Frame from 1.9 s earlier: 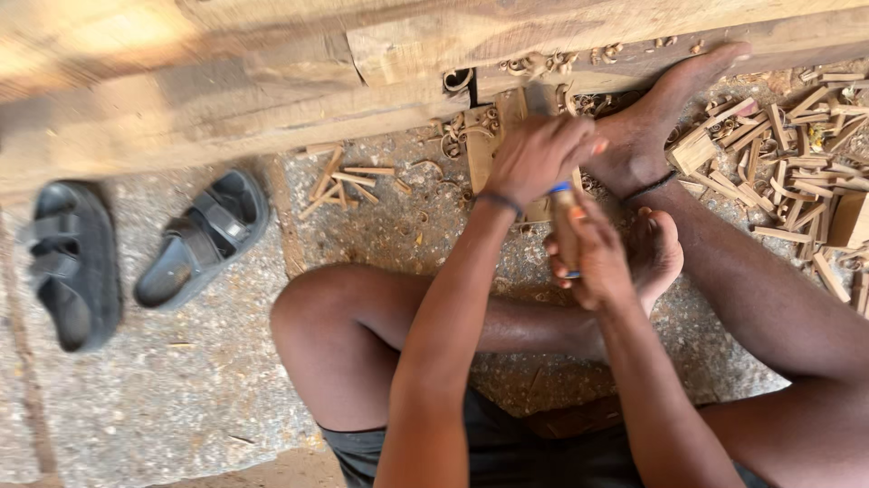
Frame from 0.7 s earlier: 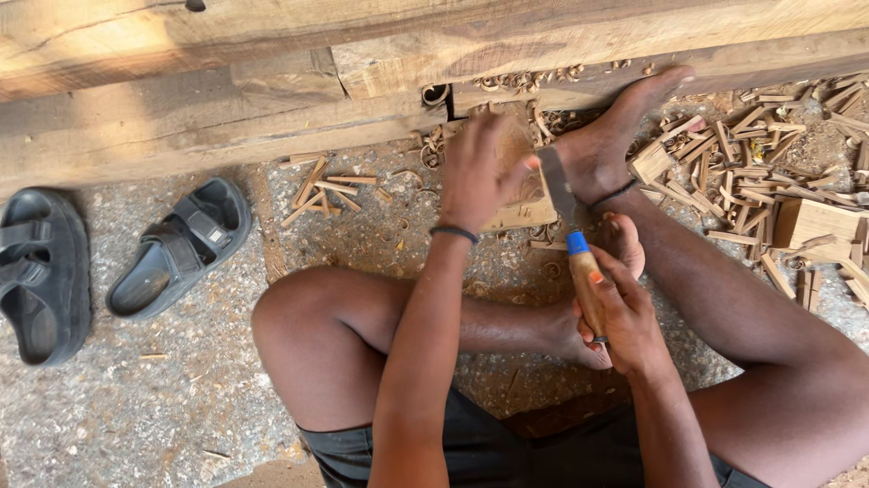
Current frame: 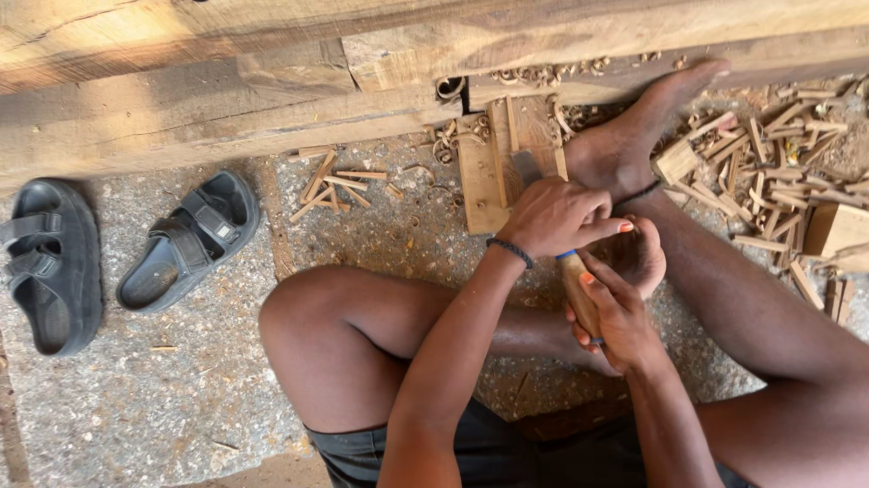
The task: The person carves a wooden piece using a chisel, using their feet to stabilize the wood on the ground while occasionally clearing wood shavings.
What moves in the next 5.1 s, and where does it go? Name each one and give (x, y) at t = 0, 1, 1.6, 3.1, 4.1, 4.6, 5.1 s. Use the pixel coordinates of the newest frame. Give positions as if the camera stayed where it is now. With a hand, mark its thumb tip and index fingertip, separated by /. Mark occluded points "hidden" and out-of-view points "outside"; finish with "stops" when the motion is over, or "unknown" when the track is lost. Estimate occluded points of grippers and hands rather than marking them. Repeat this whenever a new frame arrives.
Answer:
chisel with wooden handle and blue collar: (565, 252) (542, 223) (529, 195) (767, 262) hidden hidden hidden
thin wooden strip: (511, 125) (511, 125) hidden (151, 158) (254, 163) (285, 178) (314, 191)
left hand: (628, 228)/(593, 223) (595, 182)/(571, 188) (572, 144)/(555, 143) (189, 160)/(155, 131) (262, 169)/(251, 151) (277, 186)/(272, 167) (319, 150)/(308, 131)
right hand: (586, 277)/(574, 253) (563, 243)/(552, 222) (540, 213)/(534, 189) (820, 236)/(783, 223) (652, 138)/(761, 128) outside/(861, 316) unknown

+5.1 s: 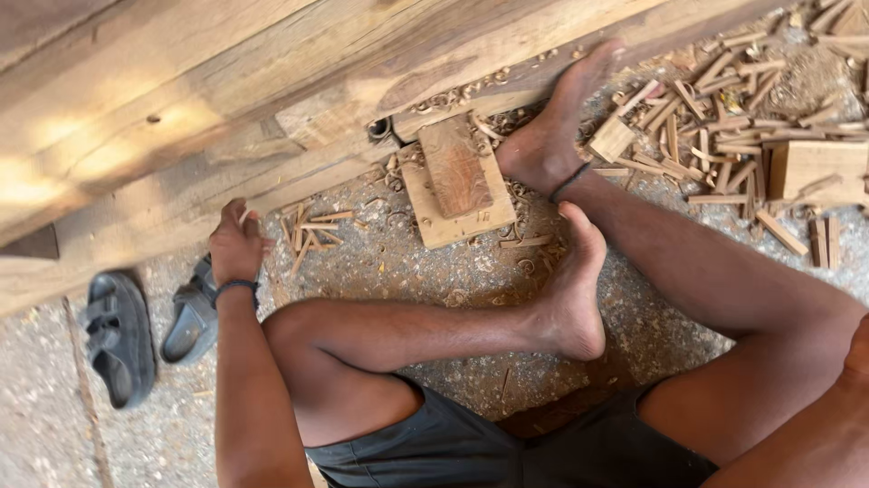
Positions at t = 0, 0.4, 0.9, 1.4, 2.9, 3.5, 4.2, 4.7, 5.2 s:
chisel with wooden handle and blue collar: hidden outside outside outside (540, 224) (502, 253) (489, 255) stops
thin wooden strip: hidden hidden (681, 100) (665, 95) (421, 159) (407, 153) stops
left hand: (253, 211)/(244, 197) (598, 131)/(607, 116) (661, 88)/(680, 77) (644, 106)/(645, 99) (443, 170)/(420, 155) (488, 184)/(438, 124) (558, 224)/(549, 158) stops

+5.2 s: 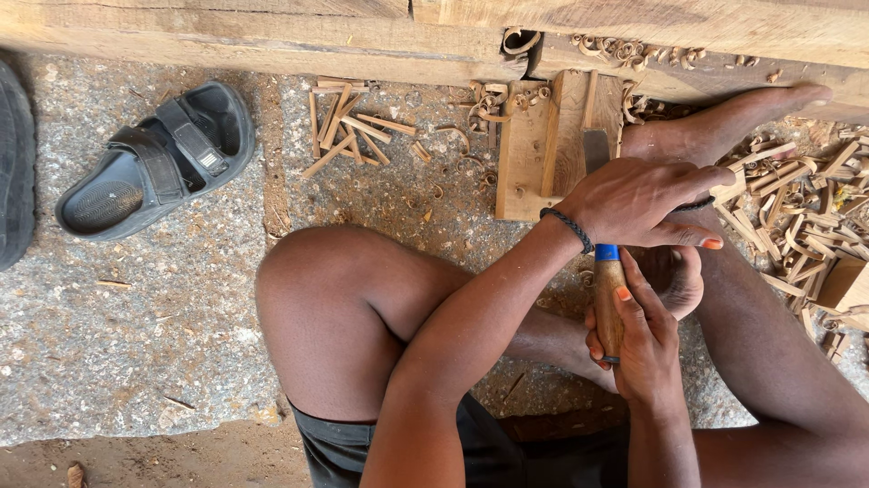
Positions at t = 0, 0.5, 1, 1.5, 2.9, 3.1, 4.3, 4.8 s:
chisel with wooden handle and blue collar: (606, 251) (596, 240) (593, 212) (582, 193) (696, 238) (652, 242) (601, 230) (590, 199)
left hand: (713, 248)/(732, 175) (700, 218)/(657, 195) (704, 190)/(654, 166) (684, 177)/(636, 154) (586, 136)/(565, 92) (621, 142)/(596, 70) (679, 186)/(661, 181) (669, 151)/(636, 154)
right hand: (626, 289)/(620, 252) (612, 277)/(607, 239) (607, 251)/(604, 214) (590, 227)/(590, 193) (703, 277)/(706, 241) (664, 283)/(662, 247) (621, 261)/(611, 228) (604, 224)/(601, 193)

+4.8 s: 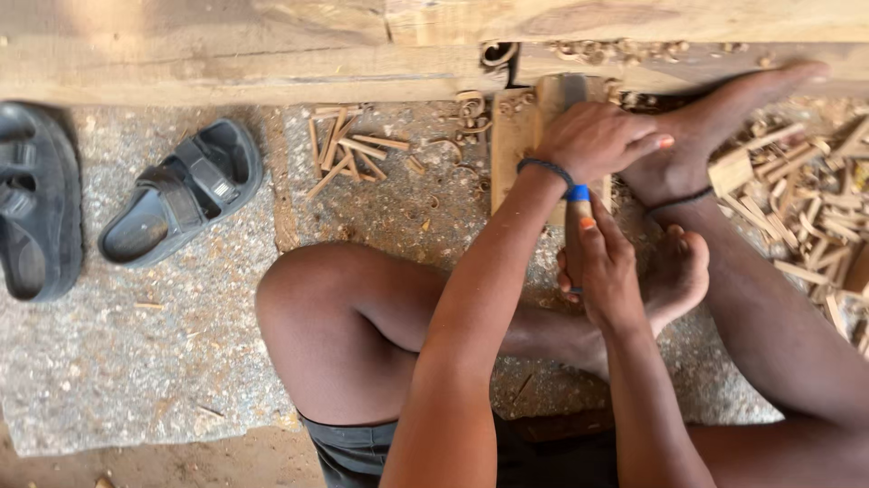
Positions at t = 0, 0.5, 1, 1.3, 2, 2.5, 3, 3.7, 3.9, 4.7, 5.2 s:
chisel with wooden handle and blue collar: (578, 194) (666, 208) (629, 257) (630, 266) (598, 242) (589, 236) (576, 218) (678, 203) (798, 238) (606, 240) (590, 201)
left hand: (658, 137)/(626, 143) (595, 148)/(573, 109) (574, 144)/(555, 107) (570, 129)/(543, 98) (685, 222)/(673, 179) (667, 193)/(633, 194) (658, 176)/(621, 182) (629, 172)/(614, 145) (589, 144)/(544, 104) (693, 207)/(663, 182) (687, 163)/(649, 143)
right hand: (587, 219)/(586, 187) (670, 247)/(662, 214) (637, 294)/(636, 260) (639, 304)/(640, 269) (619, 275)/(611, 245) (605, 268)/(600, 239) (589, 256)/(586, 222) (676, 241)/(660, 226) (787, 275)/(771, 244) (622, 267)/(609, 242) (605, 225)/(593, 200)

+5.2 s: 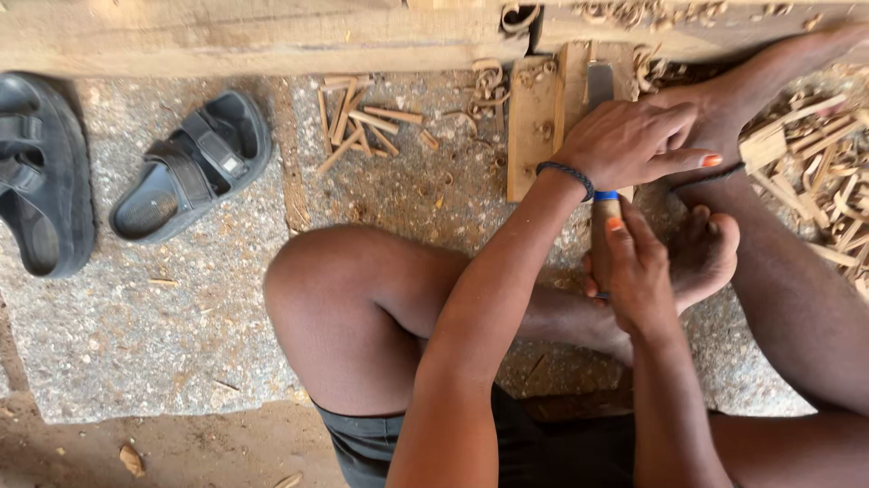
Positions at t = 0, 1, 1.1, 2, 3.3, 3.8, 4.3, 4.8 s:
chisel with wooden handle and blue collar: (606, 195) (685, 251) (673, 251) (597, 226) (744, 206) (780, 247) (709, 233) outside
thin wooden strip: (592, 54) (585, 93) (584, 94) (585, 70) (597, 94) (461, 110) hidden hidden
left hand: (708, 158)/(669, 136) (590, 146)/(579, 105) (587, 140)/(572, 101) (689, 202)/(664, 161) (625, 128)/(576, 79) (487, 108)/(469, 105) (344, 114)/(301, 125) (442, 106)/(435, 102)
right hand: (620, 219)/(609, 195) (690, 292)/(682, 261) (681, 292)/(675, 261) (610, 262)/(598, 243) (747, 246)/(716, 233) (774, 284)/(757, 272) (693, 280)/(695, 265) outside

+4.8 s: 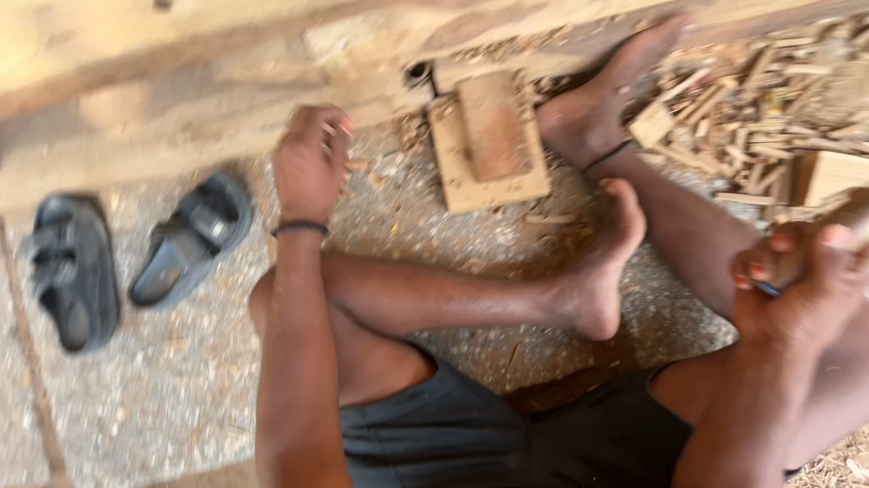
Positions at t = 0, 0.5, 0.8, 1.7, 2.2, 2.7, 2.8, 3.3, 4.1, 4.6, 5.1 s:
chisel with wooden handle and blue collar: (850, 221) outside outside outside outside outside outside (854, 269) (831, 239) (816, 241) (815, 243)
thin wooden strip: hidden hidden hidden (692, 122) (506, 134) (412, 163) (417, 162) (422, 138) (485, 92) (491, 123) (487, 125)
left hand: (345, 132)/(339, 129) (690, 138)/(691, 130) (711, 126)/(707, 116) (707, 123)/(692, 114) (504, 167)/(485, 160) (417, 187)/(395, 186) (421, 179)/(394, 177) (431, 156)/(416, 159) (490, 107)/(475, 108) (479, 120)/(496, 119) (476, 121)/(491, 117)
right hand: (826, 238)/(830, 234) outside outside outside (868, 294)/(863, 285) (828, 290)/(815, 297) (829, 295)/(811, 302) (821, 289)/(799, 296) (781, 278)/(808, 271) stops

